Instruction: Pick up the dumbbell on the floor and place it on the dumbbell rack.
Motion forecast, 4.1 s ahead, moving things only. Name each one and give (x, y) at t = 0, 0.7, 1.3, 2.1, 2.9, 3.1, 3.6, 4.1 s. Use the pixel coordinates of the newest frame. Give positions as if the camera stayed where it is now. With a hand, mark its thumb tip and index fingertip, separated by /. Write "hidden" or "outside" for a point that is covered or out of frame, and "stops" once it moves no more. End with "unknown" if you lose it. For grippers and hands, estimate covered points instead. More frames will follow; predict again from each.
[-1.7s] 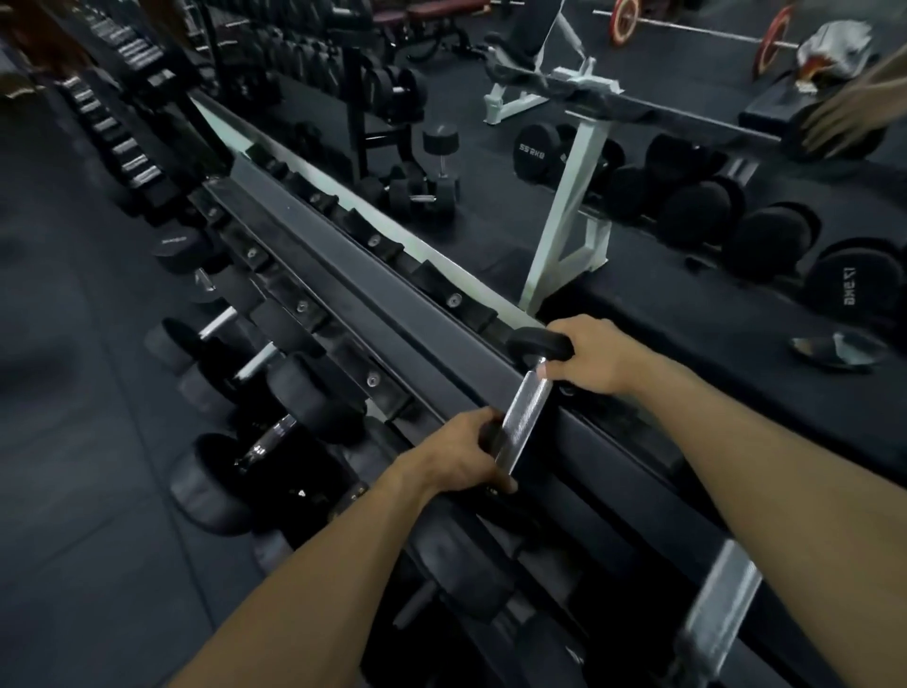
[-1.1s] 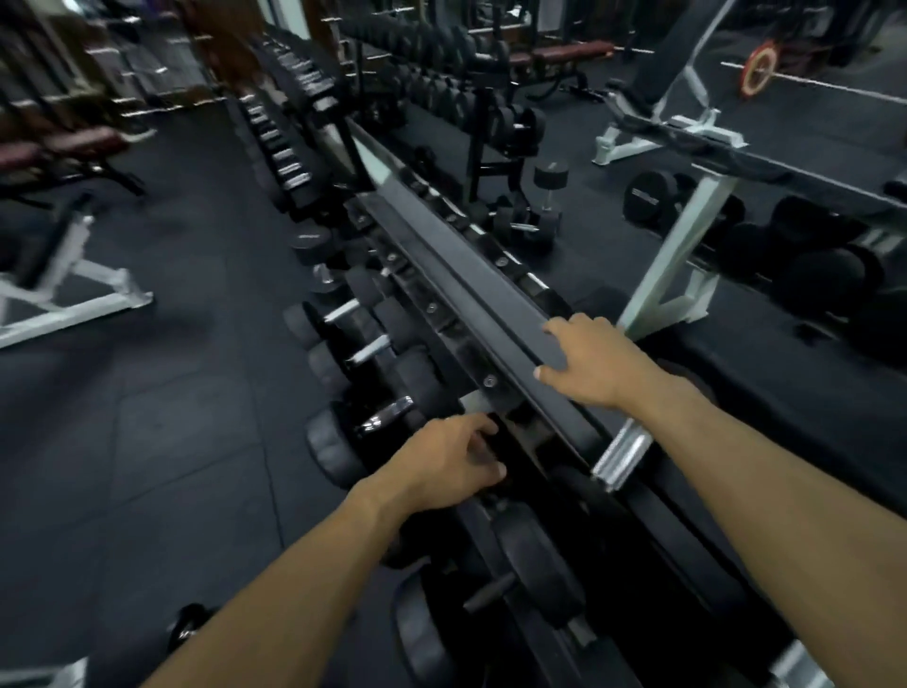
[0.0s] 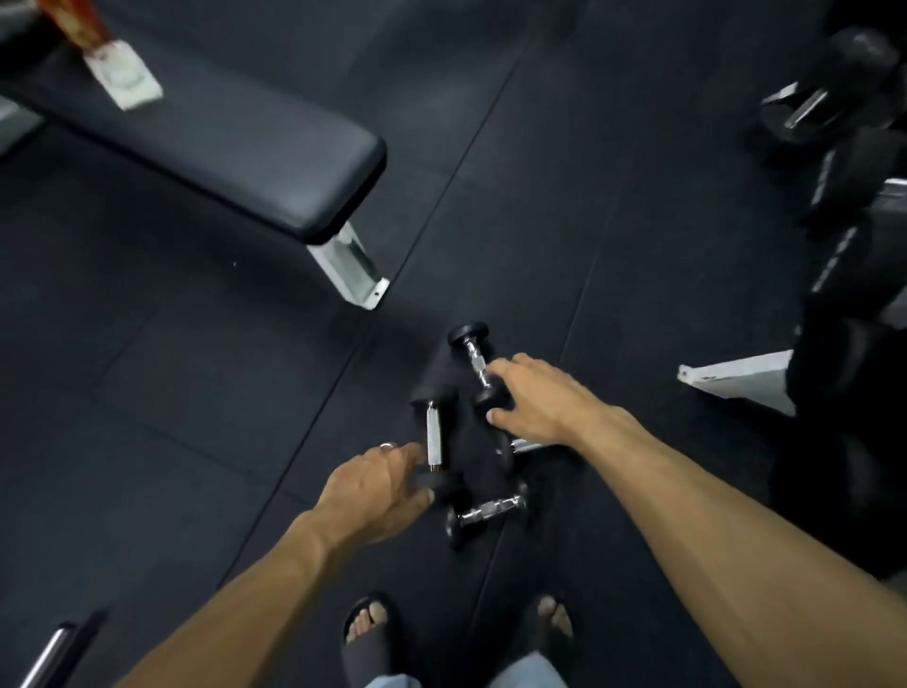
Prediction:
medium black dumbbell with smooth chrome handle: (434, 436) (433, 434) (426, 436) (485, 337) hidden hidden outside outside
left hand: (435, 481)/(426, 453) (445, 456)/(426, 436) (434, 473)/(422, 444) (473, 418)/(465, 355) unknown
right hand: (490, 412)/(488, 365) (430, 415)/(424, 385) (428, 408)/(425, 390) (521, 271)/(512, 219) unknown

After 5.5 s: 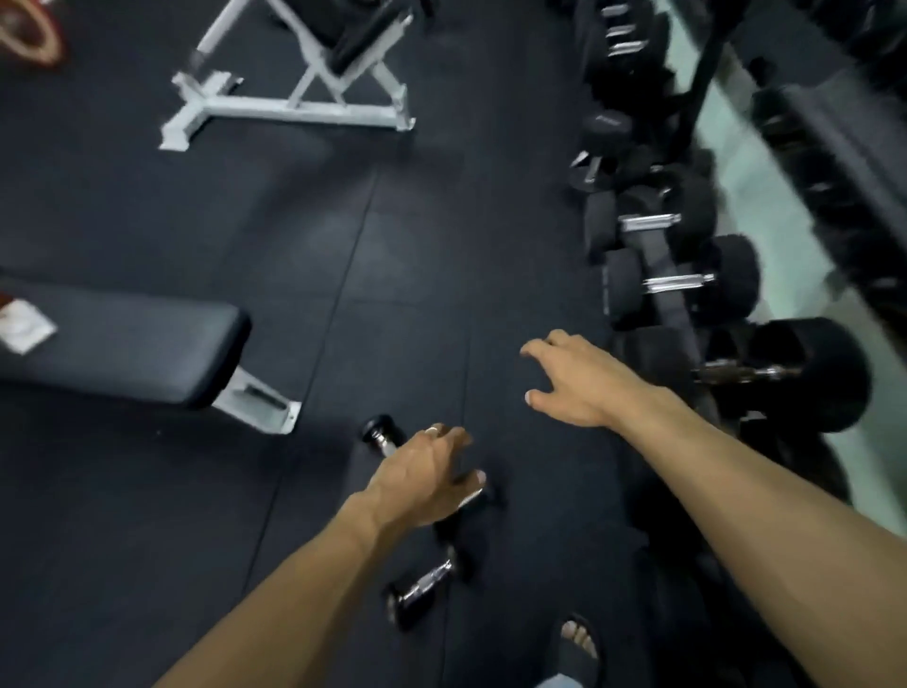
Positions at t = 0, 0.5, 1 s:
left hand: (484, 471)/(469, 437) (405, 579)/(398, 556) (429, 596)/(422, 575)
right hand: (525, 390)/(521, 344) (449, 535)/(446, 504) (448, 566)/(458, 533)

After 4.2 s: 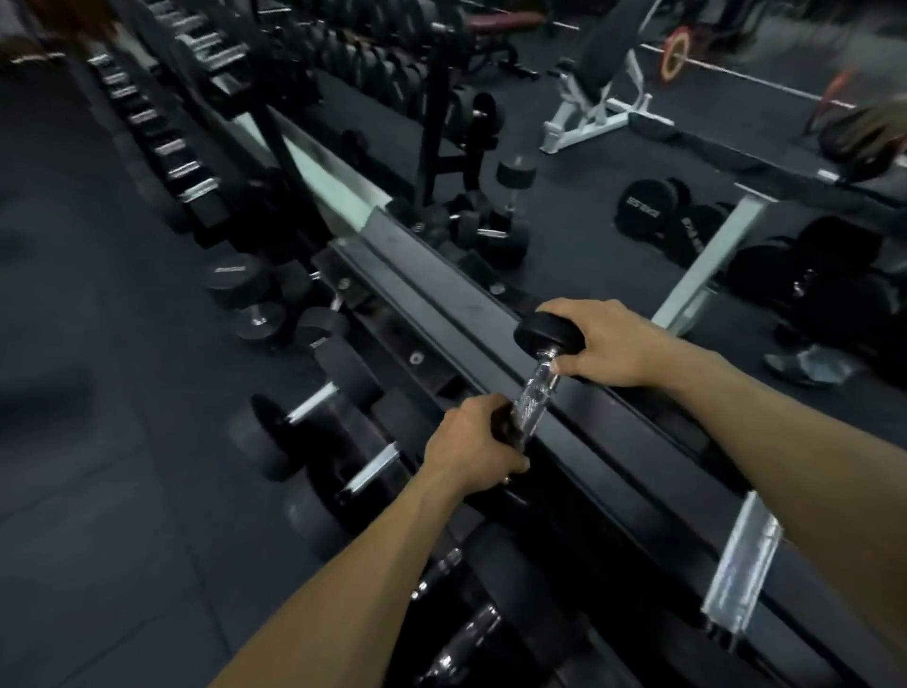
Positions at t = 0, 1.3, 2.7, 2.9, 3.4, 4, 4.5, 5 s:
small black dumbbell with contoured knurled handle: (533, 399) (564, 397) stops
black 2.5 kg dumbbell with smooth chrome handle: hidden hidden outside outside outside outside hidden (227, 511)
left hand: (529, 464)/(519, 420) (215, 662)/(214, 596) outside outside outside outside unknown
right hand: (553, 370)/(532, 327) (255, 541)/(253, 459) outside outside outside outside unknown

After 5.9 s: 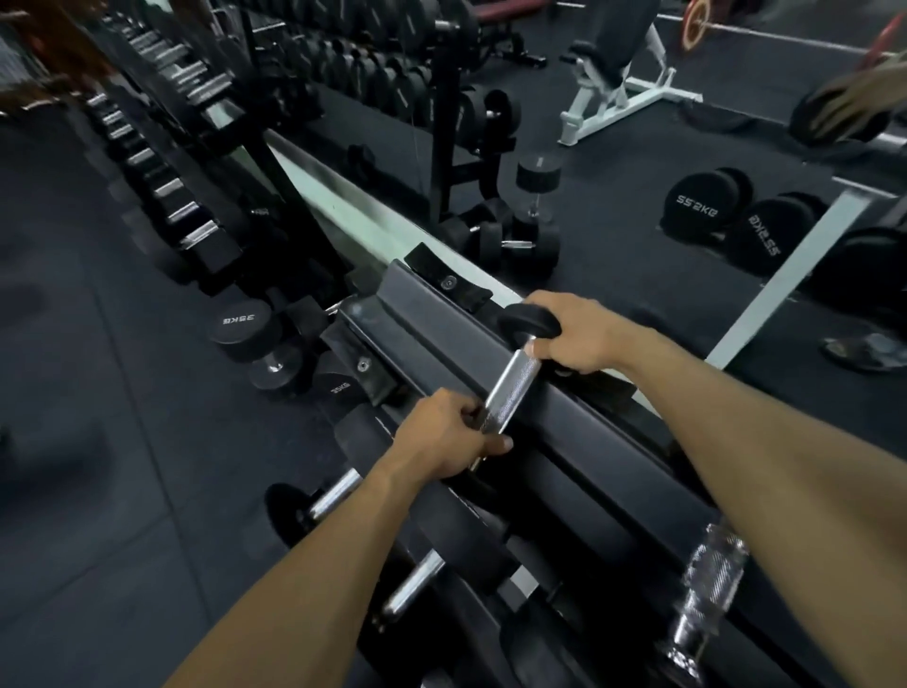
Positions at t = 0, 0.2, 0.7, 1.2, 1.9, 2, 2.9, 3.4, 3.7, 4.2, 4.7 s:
black 2.5 kg dumbbell with smooth chrome handle: (507, 393) (509, 391) (489, 405) stops
left hand: (511, 442)/(485, 434) (506, 438)/(484, 434) (318, 548)/(315, 493) outside outside outside outside outside outside outside outside
right hand: (529, 346)/(514, 316) (529, 348)/(523, 311) (348, 413)/(367, 340) outside outside outside outside outside outside outside outside

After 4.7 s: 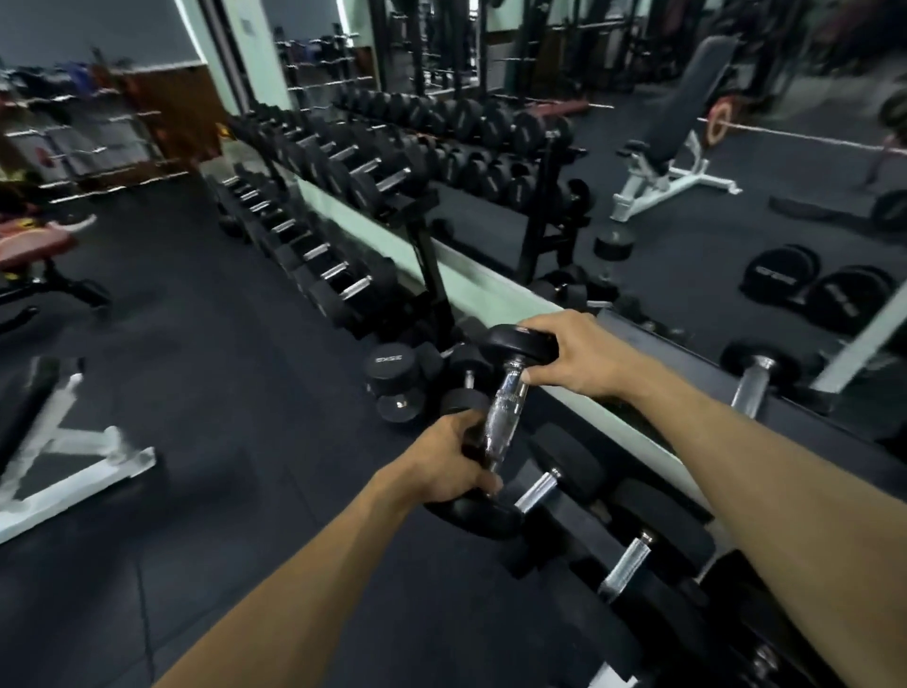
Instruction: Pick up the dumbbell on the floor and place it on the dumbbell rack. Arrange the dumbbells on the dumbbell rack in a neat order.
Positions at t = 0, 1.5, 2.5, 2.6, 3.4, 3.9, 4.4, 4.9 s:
small black dumbbell with contoured knurled handle: (503, 414) (626, 337) stops
left hand: (497, 485)/(499, 440) (631, 376)/(584, 338) (758, 448)/(677, 406) (798, 459)/(688, 413) (789, 467)/(700, 409) (799, 459)/(698, 408) outside/(879, 506) outside/(887, 517)
right hand: (523, 379)/(511, 357) (647, 317)/(651, 311) (777, 370)/(794, 340) (784, 370)/(800, 338) (791, 374)/(798, 372) (829, 391)/(831, 368) outside outside

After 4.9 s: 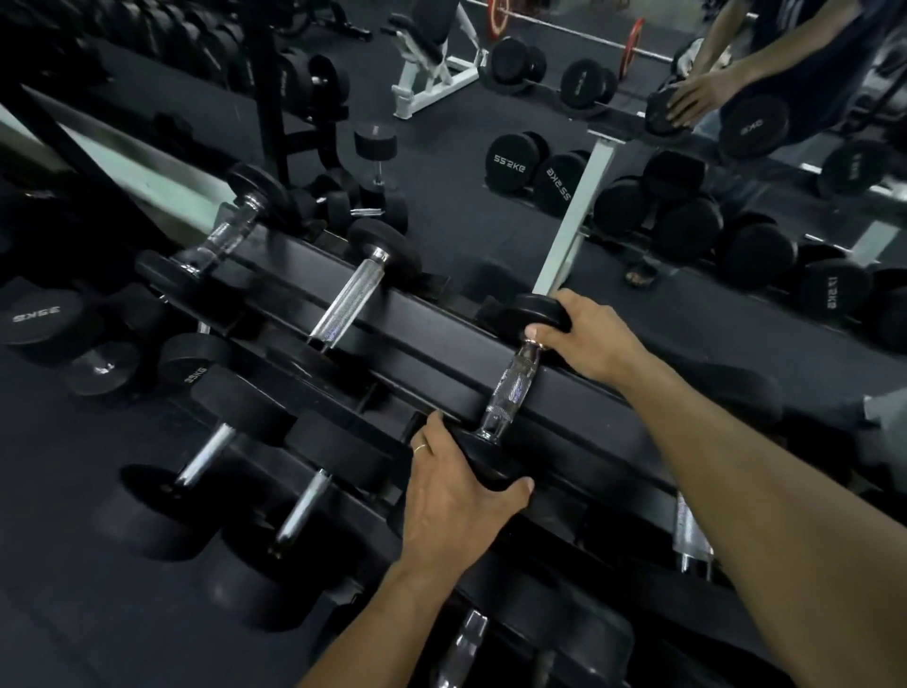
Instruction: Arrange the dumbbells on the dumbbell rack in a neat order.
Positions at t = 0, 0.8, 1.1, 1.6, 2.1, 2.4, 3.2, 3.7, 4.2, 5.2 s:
medium black dumbbell with smooth chrome handle: (692, 522) (692, 522) (692, 522) (693, 490) (710, 487) (715, 492) (727, 500) stops
left hand: (538, 482)/(441, 406) (608, 581)/(489, 481) (761, 652)/(609, 530) (795, 618)/(631, 541) (789, 627)/(640, 520) (790, 630)/(635, 523) outside outside outside outside
right hand: (528, 328)/(540, 316) (638, 423)/(652, 359) (769, 469)/(778, 394) (733, 425)/(717, 372) (754, 428)/(752, 394) (769, 449)/(764, 382) outside outside outside outside

